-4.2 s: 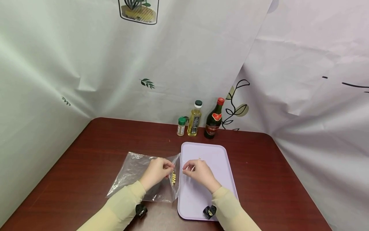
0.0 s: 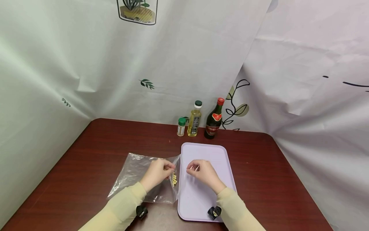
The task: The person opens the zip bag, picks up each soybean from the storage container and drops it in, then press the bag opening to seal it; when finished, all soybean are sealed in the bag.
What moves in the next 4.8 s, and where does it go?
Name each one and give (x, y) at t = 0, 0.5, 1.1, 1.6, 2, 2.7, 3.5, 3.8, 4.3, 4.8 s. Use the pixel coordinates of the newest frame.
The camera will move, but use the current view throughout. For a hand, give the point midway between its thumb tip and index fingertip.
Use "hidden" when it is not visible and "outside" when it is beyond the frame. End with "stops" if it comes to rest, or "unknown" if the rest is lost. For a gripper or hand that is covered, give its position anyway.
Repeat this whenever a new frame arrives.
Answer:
clear plastic zip bag: (145, 178) (144, 178) (143, 179) (145, 176) (151, 174) (156, 168) (154, 171) (155, 173) (154, 175) (150, 179)
small yellow soybean: (187, 170) (181, 174) hidden hidden hidden hidden hidden hidden hidden hidden
left hand: (170, 171) (170, 173) (169, 175) (168, 180) (162, 176) (165, 181) (171, 182) (171, 183) stops
right hand: (185, 172) (179, 177) (183, 170) (181, 167) (178, 173) (172, 180) (174, 181) (176, 182) (172, 187) (173, 190)

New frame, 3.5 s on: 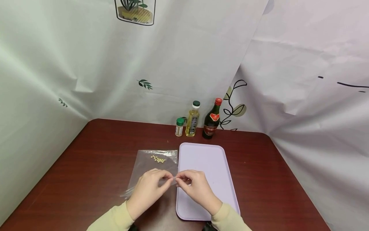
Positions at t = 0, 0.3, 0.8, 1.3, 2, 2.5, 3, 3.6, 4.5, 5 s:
clear plastic zip bag: (153, 171) (153, 174) (152, 176) (149, 179) (150, 180) (155, 185) (151, 188) (149, 194) (148, 202) (146, 209)
left hand: (169, 182) (170, 183) (169, 185) (168, 185) (158, 182) (146, 181) (137, 180) (125, 181) (102, 189) (88, 203)
right hand: (173, 181) (174, 182) (171, 186) (171, 190) (176, 187) (178, 186) (183, 185) (187, 184) (191, 187) (189, 195)

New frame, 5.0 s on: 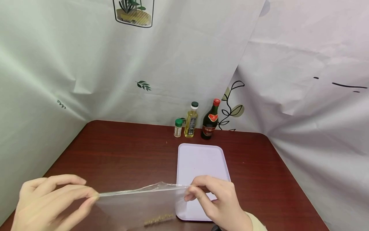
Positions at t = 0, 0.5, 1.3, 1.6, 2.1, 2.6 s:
clear plastic zip bag: (144, 208) (138, 209) (137, 190) (143, 189) (147, 186) hidden
left hand: (87, 203) (77, 199) (101, 160) (113, 153) (121, 150) unknown
right hand: (187, 194) (178, 192) (167, 160) (169, 155) (170, 152) unknown

